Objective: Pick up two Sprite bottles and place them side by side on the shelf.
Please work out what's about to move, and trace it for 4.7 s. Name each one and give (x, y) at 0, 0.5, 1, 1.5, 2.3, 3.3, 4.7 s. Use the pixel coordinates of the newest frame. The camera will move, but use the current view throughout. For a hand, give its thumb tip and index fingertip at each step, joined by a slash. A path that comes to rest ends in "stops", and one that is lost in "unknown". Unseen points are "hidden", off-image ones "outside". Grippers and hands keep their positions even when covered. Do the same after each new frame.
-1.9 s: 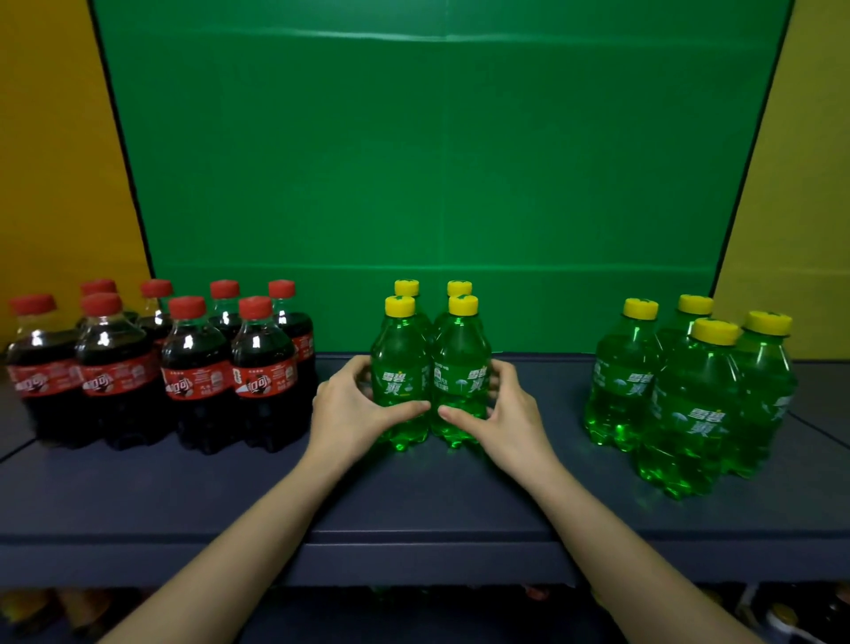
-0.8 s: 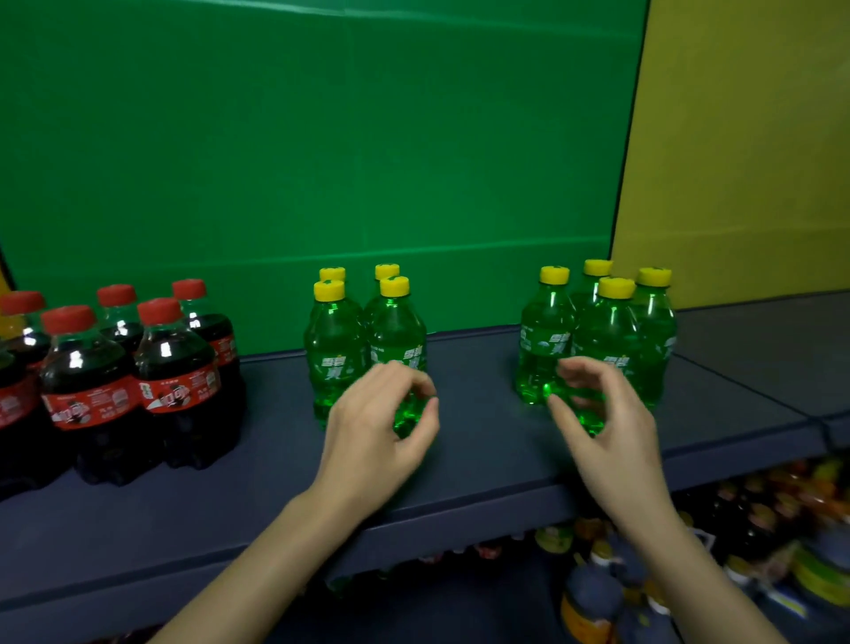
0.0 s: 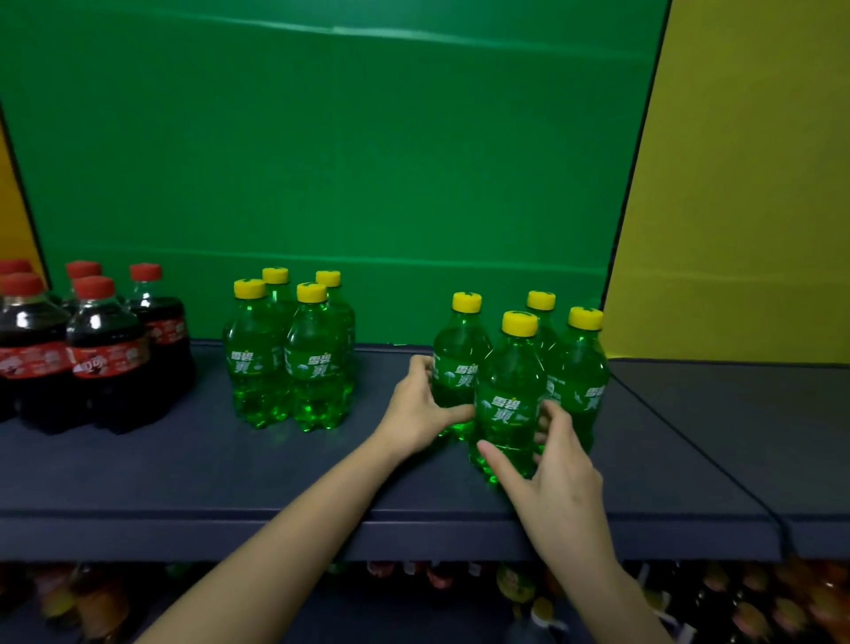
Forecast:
green Sprite bottle: (461, 365) (401, 349) (395, 341) (389, 336) (386, 328) stops
green Sprite bottle: (511, 396) (466, 357) (446, 344) (439, 340) (436, 331) stops
green Sprite bottle: (541, 343) (541, 343) (541, 343) (541, 343) (541, 343) (532, 356) (389, 373)
green Sprite bottle: (578, 381) (578, 381) (578, 381) (578, 381) (578, 381) (645, 382) (477, 366)
left hand: (475, 410)/(445, 369) (421, 380)/(374, 352) (410, 372)/(369, 347) (404, 368)/(366, 345) (471, 418)/(448, 370) (566, 383)/(501, 352) (409, 409)/(378, 363)
right hand: (477, 442)/(535, 389) (441, 391)/(490, 345) (432, 376)/(468, 344) (426, 373)/(460, 339) (531, 447)/(516, 414) (605, 410)/(642, 384) (451, 406)/(482, 365)

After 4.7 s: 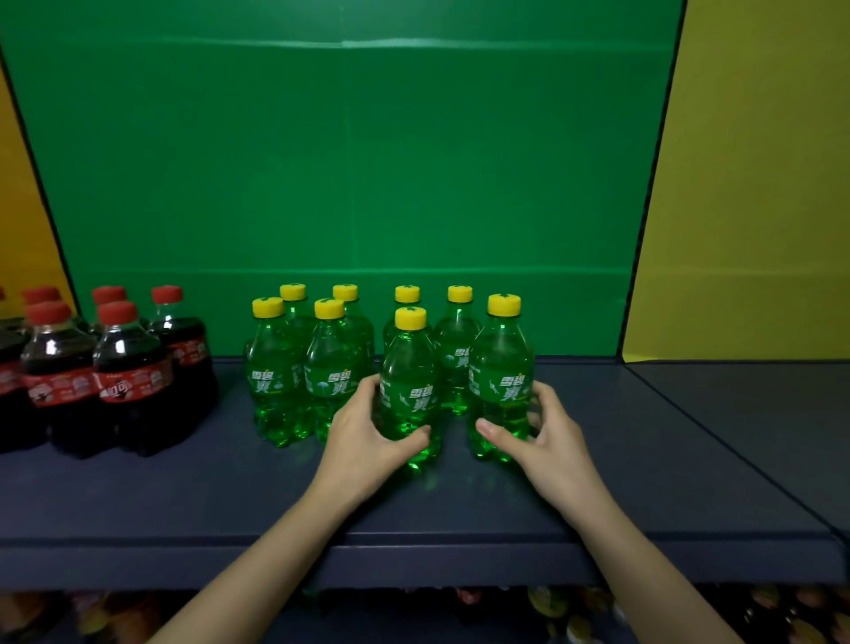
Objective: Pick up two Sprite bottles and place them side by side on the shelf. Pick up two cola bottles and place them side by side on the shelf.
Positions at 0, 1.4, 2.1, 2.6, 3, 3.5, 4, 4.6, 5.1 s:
green Sprite bottle: (501, 378) (469, 375) (468, 376) (458, 375) stops
left hand: (432, 426)/(398, 379) (413, 408)/(367, 362) (317, 413)/(293, 352) (325, 412)/(299, 356) (292, 426)/(268, 397) (181, 436)/(179, 438) outside outside outside
right hand: (476, 422)/(506, 376) (459, 412)/(486, 366) (430, 408)/(468, 346) (416, 401)/(466, 345) (458, 425)/(482, 388) (427, 430)/(421, 413) (170, 431)/(164, 406) (78, 420)/(166, 360) (88, 409)/(139, 349)

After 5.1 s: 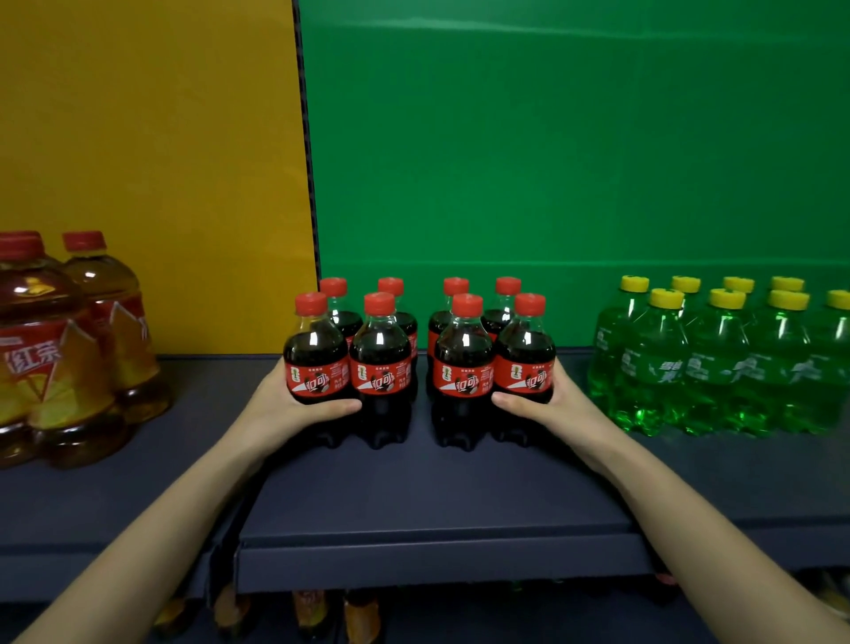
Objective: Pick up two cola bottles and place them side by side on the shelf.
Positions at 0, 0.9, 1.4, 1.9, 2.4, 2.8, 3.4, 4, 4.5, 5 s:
red-capped iced tea bottle: (46, 355) (46, 355) (46, 355) (46, 355) (46, 355) (46, 355) (15, 355) (2, 356) (21, 356) (3, 355)
left hand: (361, 412)/(337, 348) (352, 426)/(323, 373) outside outside outside outside outside outside outside outside
right hand: (493, 400)/(509, 340) (513, 420)/(538, 374) (384, 463)/(374, 444) outside outside outside/(45, 375) outside/(39, 328) outside/(38, 340) outside/(50, 341) outside

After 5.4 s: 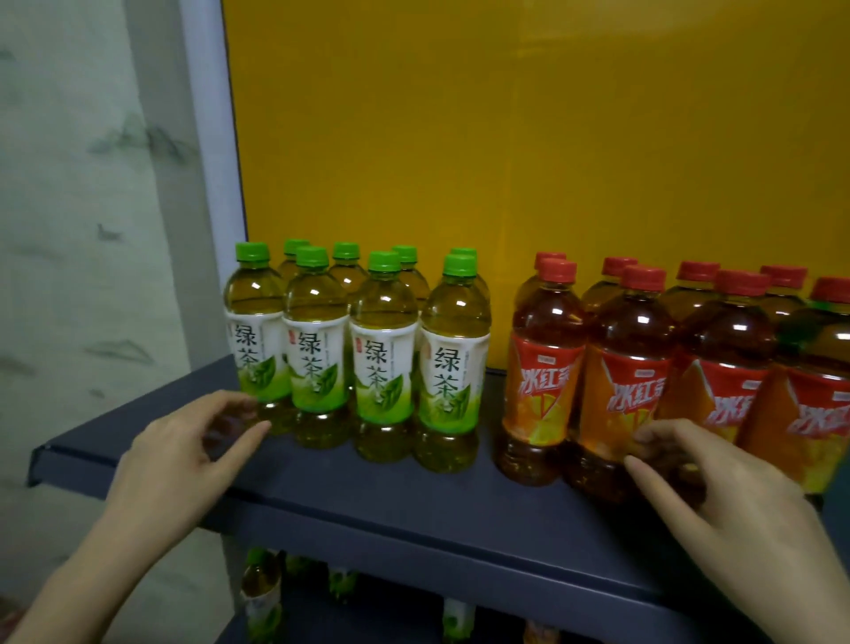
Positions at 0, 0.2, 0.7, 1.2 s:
left hand: (280, 426)/(266, 413) (223, 418)/(223, 402) (216, 401)/(233, 356) (254, 388)/(289, 330)
right hand: (616, 472)/(624, 447) (522, 450)/(531, 422) (424, 427)/(484, 362) (401, 386)/(448, 332)

